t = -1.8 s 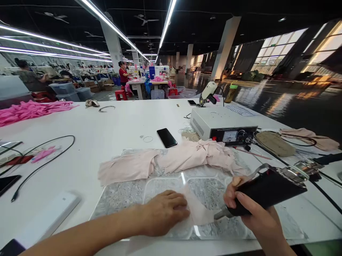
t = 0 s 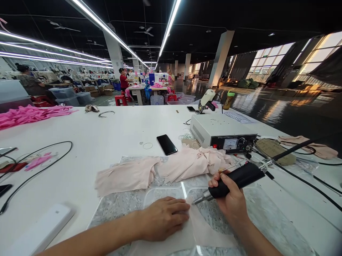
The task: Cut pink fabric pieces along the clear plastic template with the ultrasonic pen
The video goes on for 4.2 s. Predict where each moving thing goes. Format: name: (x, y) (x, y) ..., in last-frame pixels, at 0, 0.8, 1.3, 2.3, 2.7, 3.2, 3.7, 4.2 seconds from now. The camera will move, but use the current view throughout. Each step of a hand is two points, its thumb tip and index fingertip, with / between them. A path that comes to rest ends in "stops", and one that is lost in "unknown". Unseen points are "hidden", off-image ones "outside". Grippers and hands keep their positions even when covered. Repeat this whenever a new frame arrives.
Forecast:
left hand: (184, 228)/(190, 222) (181, 219)/(186, 219) stops
right hand: (220, 173)/(223, 173) (221, 179)/(221, 176) (222, 177)/(225, 176) (215, 175)/(217, 174) (214, 175)/(216, 173) (212, 175)/(215, 176) (210, 174)/(213, 175) (213, 173)/(216, 174)

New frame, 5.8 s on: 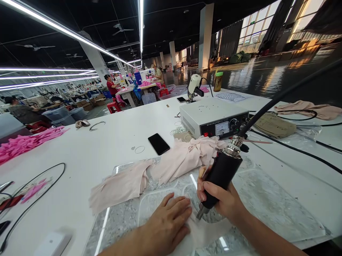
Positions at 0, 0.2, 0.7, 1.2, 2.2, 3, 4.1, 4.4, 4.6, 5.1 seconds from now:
black ultrasonic cutting pen: (220, 177) (220, 177) (230, 173) (225, 174) (225, 173) (229, 174) (232, 173) (230, 175) (230, 175) (227, 175)
pale pink fabric piece: (192, 228) (193, 228) (194, 230) (196, 231) (195, 234) stops
left hand: (189, 229)/(195, 212) (189, 229)/(195, 214) (190, 229)/(196, 215) (192, 229)/(198, 218) (192, 225)/(199, 220) (193, 227)/(198, 222) (194, 227)/(199, 221) stops
right hand: (204, 180)/(202, 177) (204, 180)/(202, 177) (205, 171)/(208, 171) (200, 172)/(206, 170) (200, 172)/(205, 171) (205, 173)/(207, 174) (208, 174)/(211, 177) (206, 177)/(209, 178) (206, 176)/(209, 176) (205, 178)/(207, 176)

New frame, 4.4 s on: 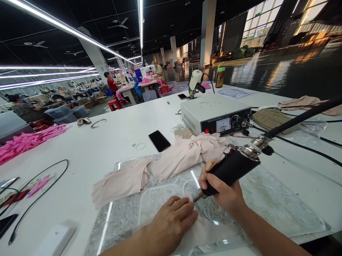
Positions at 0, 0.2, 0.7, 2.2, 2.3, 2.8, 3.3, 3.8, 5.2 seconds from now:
black ultrasonic cutting pen: (230, 171) (229, 171) (226, 171) (228, 171) (223, 172) (222, 172) (226, 170) stops
left hand: (193, 220)/(199, 215) (193, 220)/(199, 215) (192, 220)/(198, 214) (191, 218)/(199, 216) (190, 218)/(200, 214) (194, 225)/(203, 215) (195, 229)/(204, 215) (194, 224)/(203, 213) (195, 228)/(204, 216)

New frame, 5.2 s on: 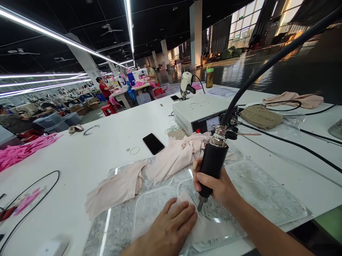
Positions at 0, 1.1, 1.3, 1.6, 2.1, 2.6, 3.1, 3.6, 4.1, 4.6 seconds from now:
black ultrasonic cutting pen: (211, 168) (214, 170) (213, 171) (215, 170) (231, 176) (240, 194) (247, 196) (239, 193) (244, 192) (240, 189)
pale pink fabric piece: (196, 226) (195, 227) (196, 227) (197, 227) (185, 221) (180, 226) (180, 224) (181, 226) (183, 223) (181, 222)
left hand: (190, 229)/(198, 215) (190, 227)/(199, 217) (190, 227)/(199, 217) (198, 241)/(201, 217) (173, 230)/(185, 220) (178, 239)/(187, 227) (184, 242)/(191, 232) (183, 241)/(191, 223) (186, 245)/(193, 227) (187, 250)/(194, 231)
right hand: (194, 173)/(196, 177) (195, 174)/(197, 173) (193, 175)/(196, 177) (197, 172)/(198, 176) (209, 178)/(211, 173) (214, 193)/(215, 189) (216, 190)/(217, 187) (210, 187)/(213, 185) (212, 185)/(215, 186) (211, 183)/(215, 183)

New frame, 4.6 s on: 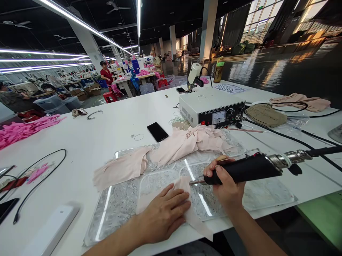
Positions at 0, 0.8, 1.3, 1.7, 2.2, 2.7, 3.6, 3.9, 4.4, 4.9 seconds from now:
black ultrasonic cutting pen: (242, 170) (244, 178) (240, 177) (265, 193) (275, 204) (278, 207) (259, 197) (254, 194) (224, 170) (223, 169)
pale pink fabric piece: (182, 198) (180, 200) (180, 199) (174, 193) (171, 191) stops
left hand: (186, 218)/(193, 206) (186, 219)/(193, 206) (186, 219)/(193, 205) (181, 211)/(187, 198) (184, 217)/(189, 206) (188, 225)/(195, 210) stops
right hand: (215, 165)/(219, 165) (215, 176)/(217, 175) (212, 175)/(215, 176) (236, 188)/(232, 185) (235, 192)/(232, 190) (236, 196)/(237, 194) (219, 188)/(224, 190) (217, 185)/(221, 188) (197, 165)/(201, 166) (197, 164)/(203, 165)

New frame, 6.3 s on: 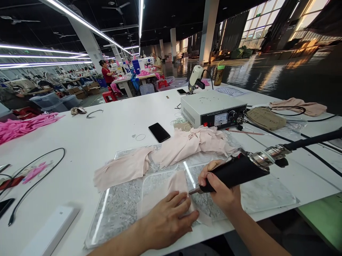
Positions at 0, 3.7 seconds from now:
pale pink fabric piece: (174, 193) (139, 193)
left hand: (194, 228)/(198, 214) (184, 207)/(180, 204)

